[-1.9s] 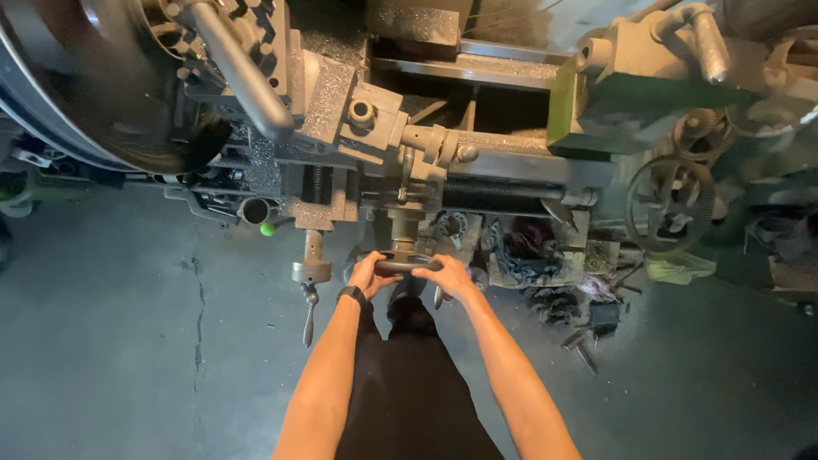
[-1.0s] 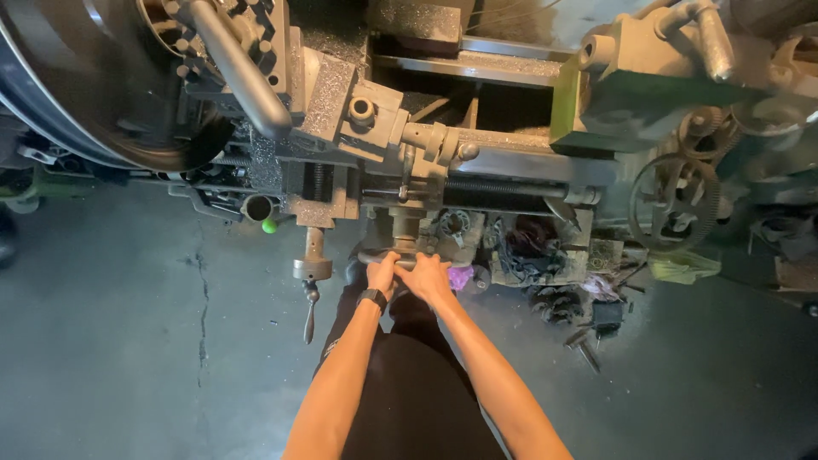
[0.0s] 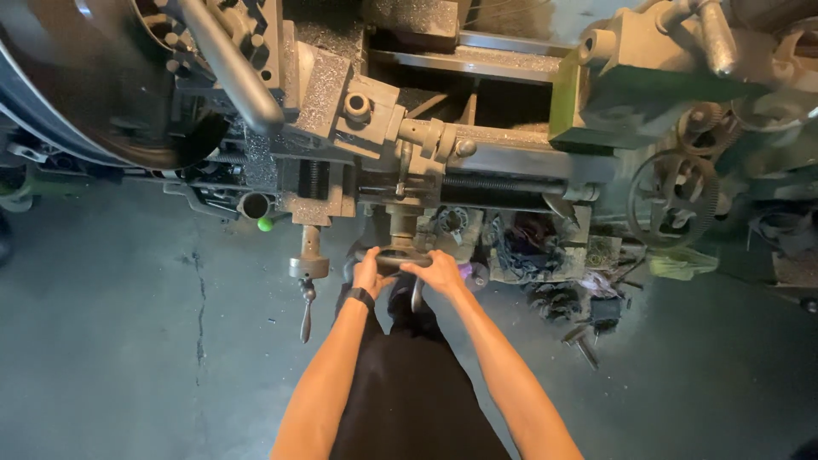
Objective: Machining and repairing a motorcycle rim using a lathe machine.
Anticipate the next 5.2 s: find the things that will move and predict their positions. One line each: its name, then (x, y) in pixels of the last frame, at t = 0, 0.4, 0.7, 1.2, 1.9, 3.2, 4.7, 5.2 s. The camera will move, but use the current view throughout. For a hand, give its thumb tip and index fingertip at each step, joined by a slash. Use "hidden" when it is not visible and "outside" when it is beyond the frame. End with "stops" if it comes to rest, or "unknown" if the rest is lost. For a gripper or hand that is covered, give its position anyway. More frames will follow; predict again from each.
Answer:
left hand: (375, 247)/(386, 251) (398, 250)/(394, 259) (392, 251)/(393, 258) (385, 251)/(389, 256) (386, 260)/(371, 260) (318, 300)/(326, 284) (404, 268)/(395, 252) (416, 271)/(391, 260)
right hand: (403, 267)/(425, 260) (394, 265)/(420, 259) (390, 266)/(417, 259) (418, 268)/(427, 265) (406, 266)/(427, 255) (393, 267)/(418, 258) (438, 253)/(445, 248) (439, 251)/(445, 250)

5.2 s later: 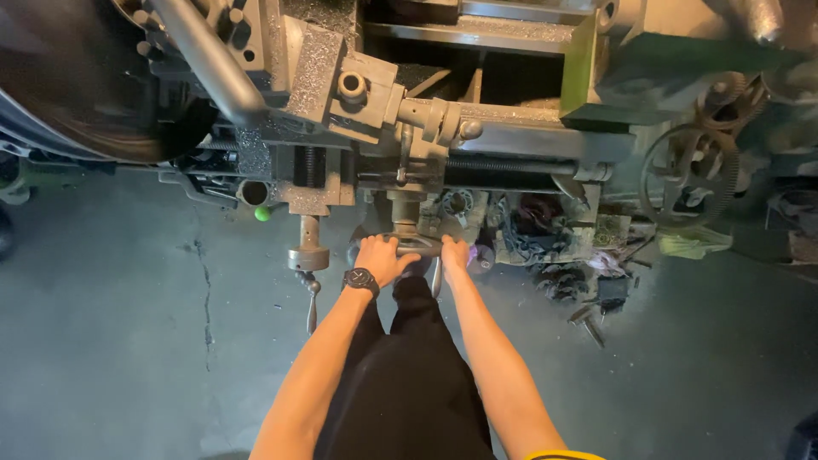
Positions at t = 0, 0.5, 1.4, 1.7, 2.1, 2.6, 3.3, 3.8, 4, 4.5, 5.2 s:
left hand: (418, 258)/(393, 247) (426, 260)/(403, 248) (424, 259)/(405, 249) (426, 261)/(410, 251) (401, 263)/(390, 241) (418, 260)/(395, 247) (409, 261)/(398, 239) (414, 262)/(397, 249) (419, 261)/(400, 250) (424, 264)/(407, 252) (410, 259)/(392, 241)

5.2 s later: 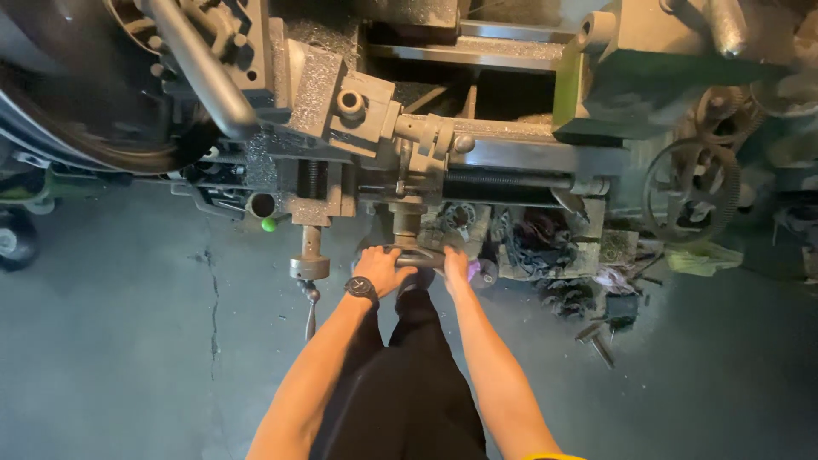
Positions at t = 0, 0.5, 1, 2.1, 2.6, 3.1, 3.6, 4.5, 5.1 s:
right hand: (445, 247)/(447, 250) (430, 250)/(446, 247) (435, 253)/(441, 243) (431, 253)/(436, 249) (433, 252)/(436, 251) (432, 244)/(438, 252) (429, 253)/(435, 251) (434, 247)/(437, 252) (430, 253)/(432, 249)

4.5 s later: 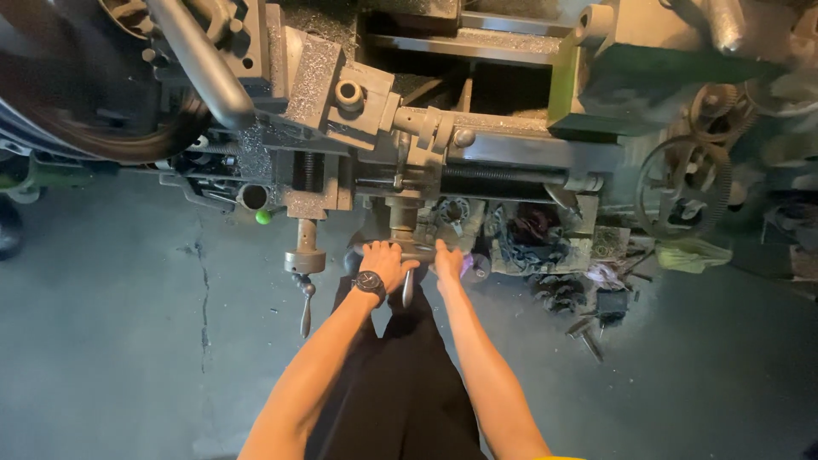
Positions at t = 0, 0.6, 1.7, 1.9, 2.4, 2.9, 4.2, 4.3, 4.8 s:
left hand: (418, 263)/(394, 253) (420, 267)/(401, 254) (425, 264)/(400, 253) (429, 265)/(403, 253) (397, 266)/(384, 251) (412, 268)/(392, 257) (410, 273)/(391, 262) (423, 273)/(403, 263) (435, 281)/(432, 258)
right hand: (437, 239)/(440, 244) (433, 245)/(434, 241) (425, 240)/(431, 242) (431, 245)/(433, 254) (435, 245)/(435, 254) (440, 243)/(438, 253) (449, 249)/(444, 252) (445, 264)/(439, 263) (403, 294)/(400, 292)

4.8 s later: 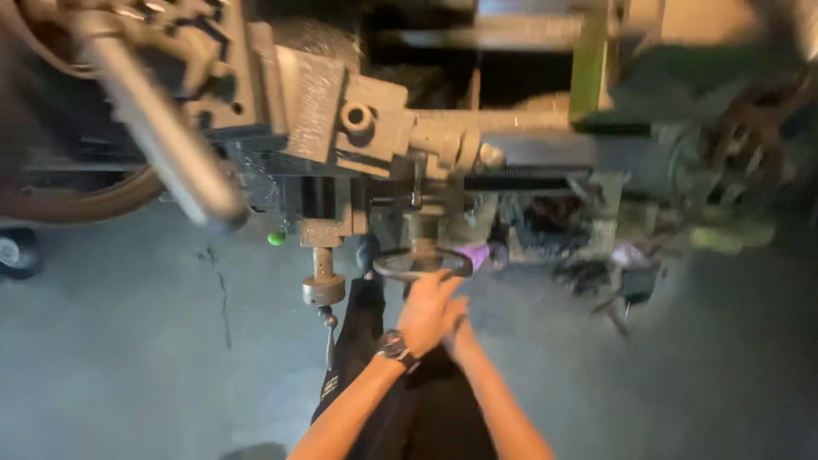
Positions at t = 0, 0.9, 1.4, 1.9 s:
metal lathe carriage handwheel: (423, 264) (455, 282) (477, 274) hidden
left hand: (460, 305)/(457, 281) (446, 312)/(447, 296) (404, 317)/(408, 308) (124, 206)/(139, 200)
right hand: (425, 307)/(421, 303) (466, 295)/(468, 295) (455, 280)/(459, 287) unknown

